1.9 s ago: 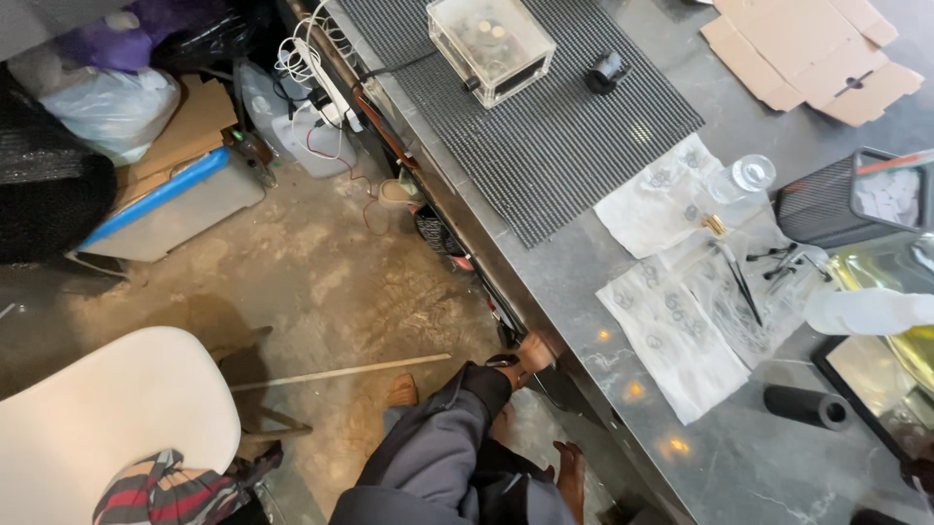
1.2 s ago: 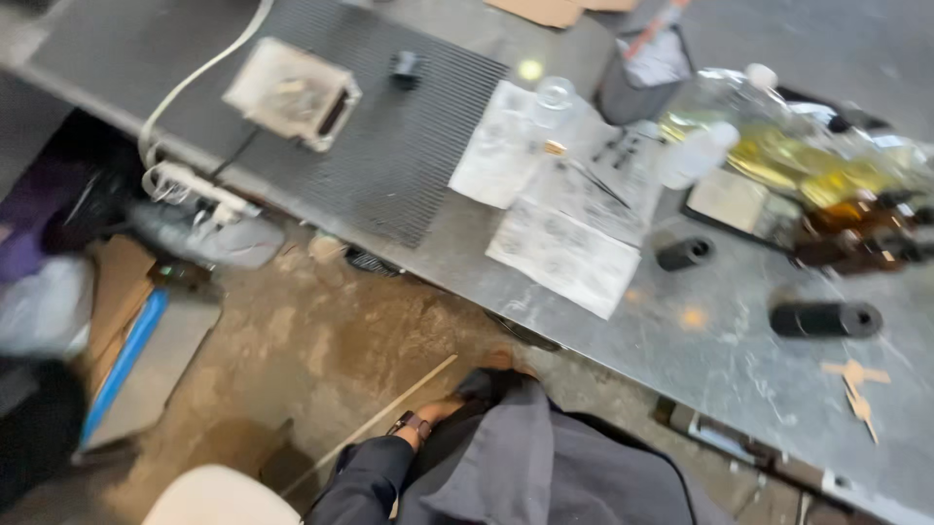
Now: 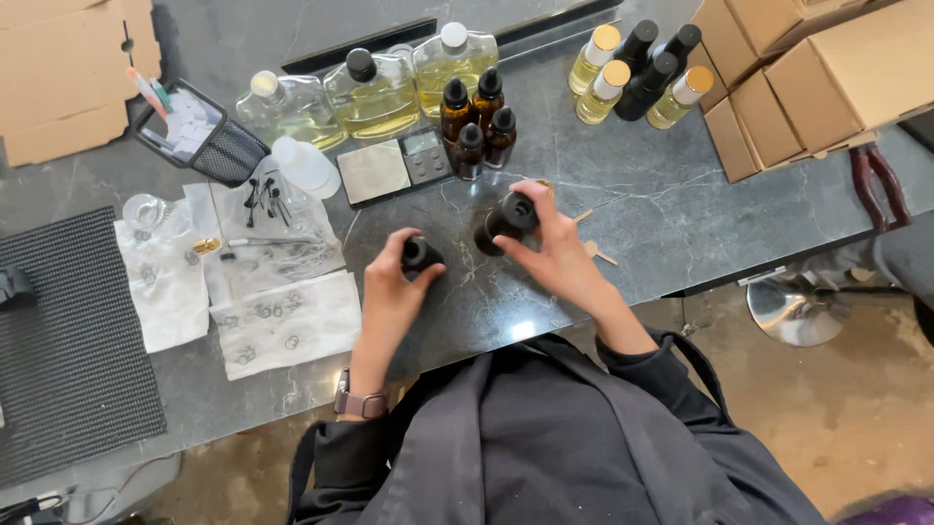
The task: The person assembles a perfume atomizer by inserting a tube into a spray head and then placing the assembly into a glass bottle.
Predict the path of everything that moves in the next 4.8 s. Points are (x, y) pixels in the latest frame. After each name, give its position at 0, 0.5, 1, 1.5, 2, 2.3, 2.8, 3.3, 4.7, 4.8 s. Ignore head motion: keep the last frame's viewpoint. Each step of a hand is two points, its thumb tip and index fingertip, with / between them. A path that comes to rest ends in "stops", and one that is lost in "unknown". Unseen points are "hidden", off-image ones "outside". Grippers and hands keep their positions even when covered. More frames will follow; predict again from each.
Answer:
short black cylindrical bottle: (419, 257) (514, 210) (492, 219) (423, 267) (318, 284) stops
tall black cylindrical bottle: (506, 222) (634, 154) (632, 151) (632, 151) (632, 151) (632, 151) (632, 151) (632, 151) hidden hidden
small round gold cap: (544, 187) (544, 187) (539, 193) (448, 250) (317, 246) stops
small cardboard scraps: (593, 245) (593, 245) (593, 245) (593, 245) (593, 245) (593, 245) (580, 276) (568, 304) outside outside
left hand: (441, 266)/(416, 228) (521, 233)/(521, 190) (504, 242)/(500, 200) (443, 281)/(418, 243) (348, 285)/(307, 263) (360, 291)/(297, 260) (458, 235)/(444, 209) (520, 259)/(514, 238) outside outside
right hand: (502, 234)/(519, 181) (618, 163)/(654, 125) (533, 209)/(531, 174) (450, 262)/(435, 236) (335, 251)/(302, 240) (378, 250)/(345, 217) (569, 298)/(572, 244) (594, 313)/(571, 303) outside outside

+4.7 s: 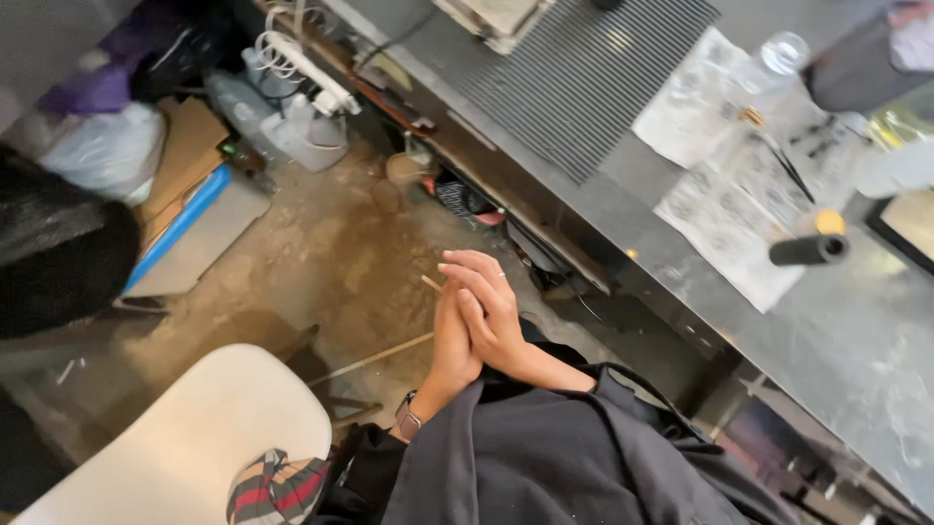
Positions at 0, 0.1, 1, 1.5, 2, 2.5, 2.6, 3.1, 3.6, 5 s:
small cardboard scraps: (432, 283) (390, 281) outside outside outside hidden hidden hidden hidden hidden
left hand: (453, 273)/(472, 271) (424, 281)/(440, 276) (73, 356)/(76, 333) outside outside outside outside outside unknown
right hand: (464, 291)/(439, 265) (416, 285)/(390, 265) outside outside outside outside outside outside outside (81, 56)/(72, 39)

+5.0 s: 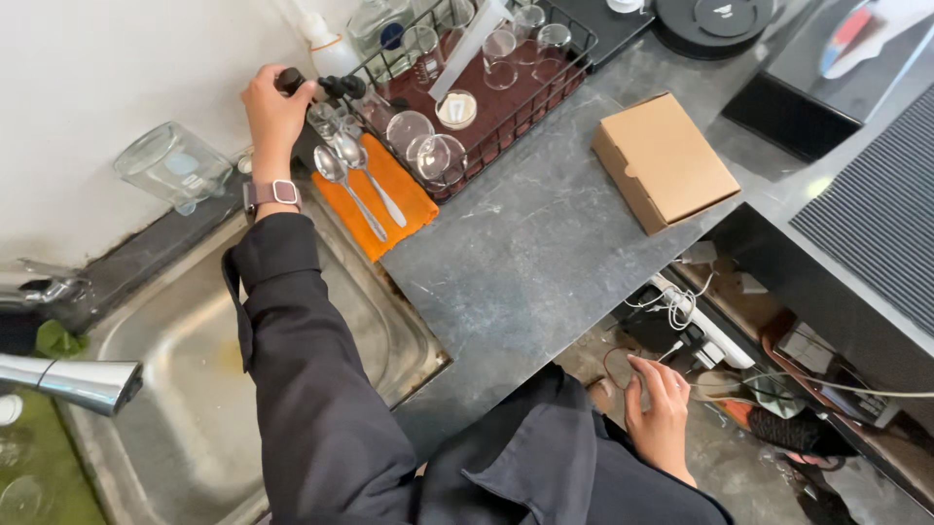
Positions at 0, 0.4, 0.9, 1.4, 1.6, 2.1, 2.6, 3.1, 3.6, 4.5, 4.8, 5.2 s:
small clear glass bottle: (317, 112) (313, 115) (314, 123) (375, 77) (577, 147) (608, 414) (342, 342) (275, 325) (305, 353) outside outside outside
black spray head with tube: (290, 82) (286, 93) (298, 98) (335, 13) (558, 75) (578, 392) (78, 368) (58, 367) (81, 343) outside outside outside
left hand: (310, 82)/(296, 79) (303, 87)/(297, 100) (320, 113)/(305, 102) (364, 74)/(347, 28) (561, 149)/(590, 63) (600, 427)/(604, 361) (135, 389)/(103, 346) (107, 376)/(58, 354) (136, 360)/(85, 333) outside outside outside
right hand: (637, 380)/(631, 362) (632, 359)/(624, 339) (629, 359)/(621, 343) (636, 359)/(627, 345) (700, 358)/(702, 317) (612, 410)/(597, 351) (349, 354)/(345, 322) (276, 339)/(254, 312) (302, 367)/(289, 341) outside outside outside

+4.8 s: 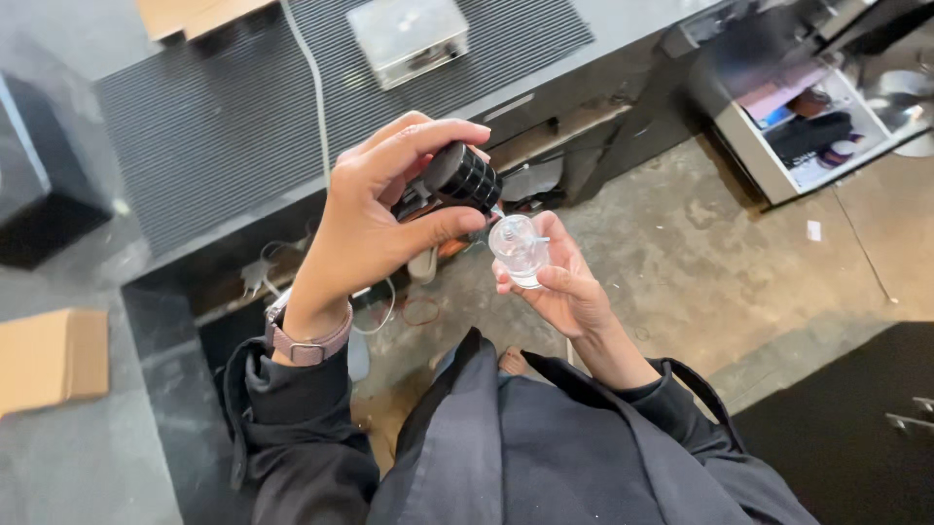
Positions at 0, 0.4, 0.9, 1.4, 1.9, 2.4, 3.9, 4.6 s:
small clear glass bottle: (520, 249) (655, 72) outside outside outside outside outside outside
black spray head with tube: (463, 178) outside outside outside outside outside outside outside
left hand: (490, 216)/(481, 136) outside outside outside outside outside outside outside
right hand: (538, 274)/(537, 241) (668, 95)/(666, 66) outside outside outside outside outside outside

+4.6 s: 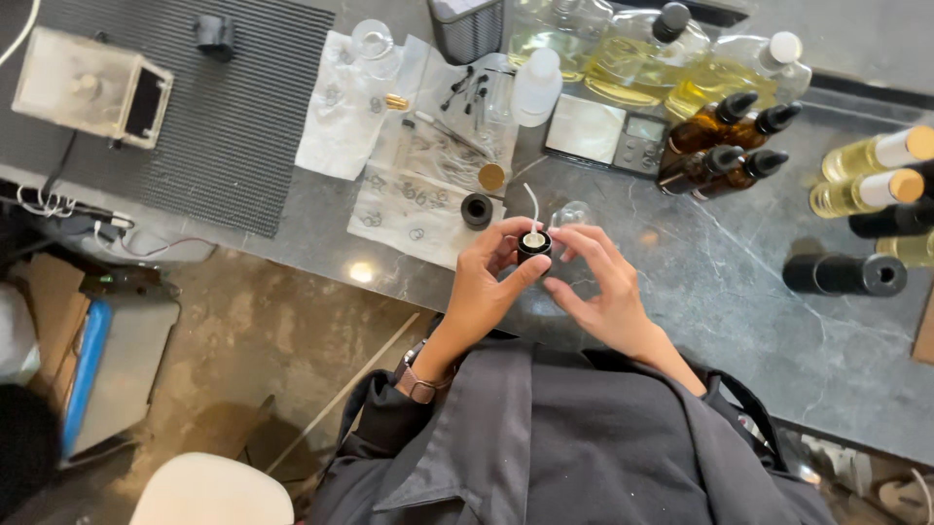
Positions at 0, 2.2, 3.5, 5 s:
black spray head with tube: (534, 245) (644, 242) (559, 257) (489, 243)
red-handled pliers: hidden hidden (619, 285) (802, 331)
left hand: (545, 260)/(531, 223) (630, 268)/(661, 223) (609, 295)/(615, 250) (521, 248)/(510, 233)

